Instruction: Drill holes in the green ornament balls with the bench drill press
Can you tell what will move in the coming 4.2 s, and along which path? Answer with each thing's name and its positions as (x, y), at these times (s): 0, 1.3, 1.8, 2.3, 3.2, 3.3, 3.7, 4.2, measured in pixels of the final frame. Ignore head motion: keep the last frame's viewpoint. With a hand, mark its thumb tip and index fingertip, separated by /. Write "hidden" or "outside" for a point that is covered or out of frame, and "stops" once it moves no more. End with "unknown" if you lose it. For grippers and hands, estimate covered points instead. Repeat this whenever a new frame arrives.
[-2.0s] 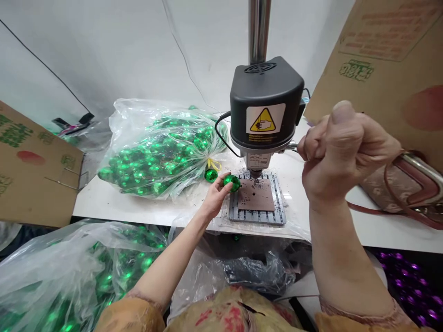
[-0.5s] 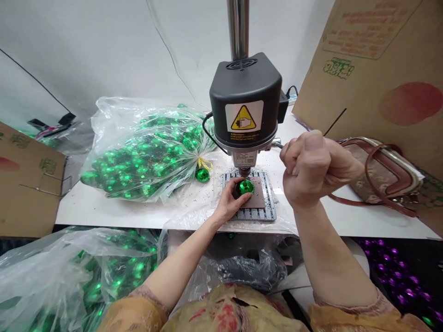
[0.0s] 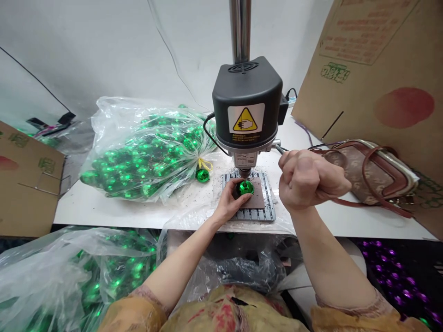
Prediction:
green ornament ball: (246, 188) (241, 242) hidden hidden hidden hidden hidden hidden
green ornament ball: (203, 174) (203, 174) (203, 173) (232, 168) (221, 170) (220, 173) (230, 178) (242, 185)
left hand: (251, 193)/(243, 181) (248, 261)/(248, 246) (207, 173)/(204, 169) (219, 184)/(222, 181) (216, 164)/(220, 163) (217, 167)/(222, 170) (228, 177)/(223, 171) (243, 187)/(235, 179)
right hand: (297, 157)/(305, 186) (310, 103)/(305, 152) (314, 107)/(301, 154) (313, 106)/(302, 153) (313, 111)/(303, 157) (313, 111)/(303, 157) (314, 112)/(301, 156) (314, 120)/(303, 156)

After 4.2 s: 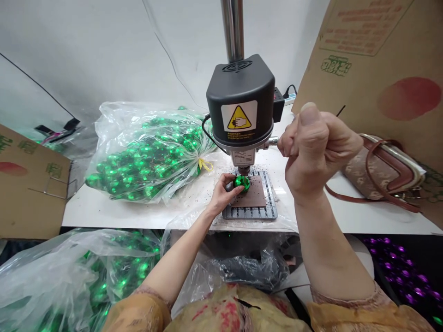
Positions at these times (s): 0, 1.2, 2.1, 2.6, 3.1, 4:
green ornament ball: (242, 184) (246, 187) (246, 188) (242, 250) hidden hidden
metal drill press feed lever: (274, 141) (275, 143) (274, 141) (271, 144) stops
left hand: (243, 186)/(235, 178) (252, 195)/(244, 180) (252, 194)/(243, 181) (243, 263)/(246, 249) unknown
right hand: (306, 116)/(299, 152) (296, 147)/(298, 178) (295, 130)/(292, 168) (305, 96)/(296, 146) (312, 101)/(296, 146) (306, 104)/(293, 151)

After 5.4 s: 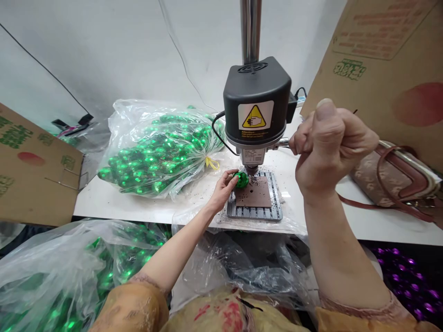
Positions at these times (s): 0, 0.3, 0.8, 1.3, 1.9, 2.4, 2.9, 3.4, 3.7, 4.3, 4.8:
green ornament ball: (241, 180) (248, 183) (253, 186) (253, 187) (253, 187) (252, 188) (249, 246) hidden hidden hidden hidden
green ornament ball: hidden hidden hidden hidden hidden hidden hidden hidden hidden (228, 183) (242, 179)
left hand: (239, 176)/(239, 171) (248, 182)/(246, 176) (257, 193)/(252, 178) (257, 193)/(252, 179) (257, 193)/(251, 179) (257, 193)/(250, 180) (253, 263)/(260, 251) (195, 180)/(198, 174) (200, 178)/(200, 173) (225, 179)/(222, 175) (240, 179)/(236, 173)
right hand: (323, 104)/(310, 150) (325, 103)/(310, 150) (324, 107)/(312, 151) (314, 141)/(307, 174) (300, 162)/(316, 186) (312, 129)/(305, 167) (318, 109)/(307, 153) (319, 112)/(304, 154) (321, 114)/(305, 154) (321, 118)/(306, 158) (321, 118)/(313, 159)

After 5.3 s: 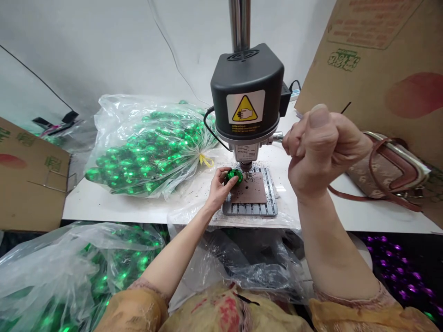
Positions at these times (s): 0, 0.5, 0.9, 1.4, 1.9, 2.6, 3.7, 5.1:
green ornament ball: (235, 176) (244, 178) (246, 181) (248, 183) (247, 183) (248, 184) (256, 239) hidden
left hand: (237, 176)/(231, 170) (248, 182)/(242, 169) (250, 189)/(244, 174) (253, 190)/(246, 176) (252, 191)/(246, 177) (253, 191)/(246, 176) (262, 250)/(257, 228) unknown
right hand: (317, 110)/(306, 155) (315, 111)/(308, 156) (313, 113)/(309, 154) (314, 113)/(308, 156) (311, 120)/(306, 160) (299, 147)/(309, 177) (312, 95)/(304, 146) (315, 101)/(299, 149)

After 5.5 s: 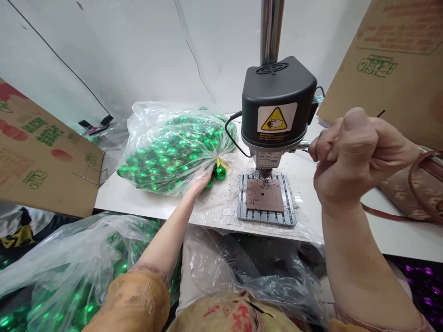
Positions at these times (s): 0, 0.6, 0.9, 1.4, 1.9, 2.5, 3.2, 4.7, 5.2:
green ornament ball: hidden (220, 176) (226, 173) (252, 184) (261, 186) (265, 189) (265, 189) (269, 246) hidden
right hand: (351, 114)/(329, 159) (350, 117)/(329, 160) (352, 117)/(327, 159) (353, 119)/(337, 163) (352, 118)/(339, 164) (348, 121)/(341, 163) (335, 149)/(335, 183) (348, 97)/(334, 147) (349, 98)/(335, 147)

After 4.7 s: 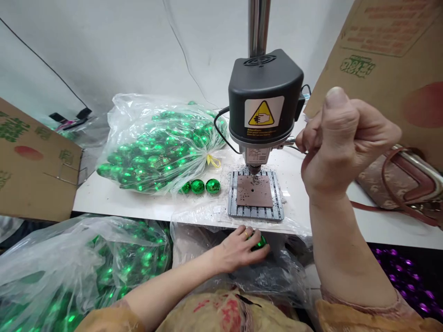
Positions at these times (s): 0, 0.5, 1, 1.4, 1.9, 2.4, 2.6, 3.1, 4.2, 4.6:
green ornament ball: (213, 186) (218, 186) (237, 180) (248, 179) (253, 183) (255, 186) (255, 186) (254, 186) (252, 210) (249, 251)
left hand: (264, 260)/(268, 245) (222, 182)/(220, 178) (236, 176)/(236, 170) (250, 183)/(245, 171) (257, 193)/(250, 175) (259, 192)/(251, 178) (259, 193)/(251, 178) (260, 193)/(251, 178) (263, 218)/(255, 203) (228, 205)/(226, 195)
right hand: (333, 93)/(318, 143) (334, 94)/(320, 144) (337, 93)/(320, 145) (338, 95)/(321, 146) (338, 99)/(322, 148) (334, 103)/(321, 153) (330, 125)/(320, 168) (318, 149)/(322, 181) (335, 79)/(322, 132) (337, 83)/(323, 135)

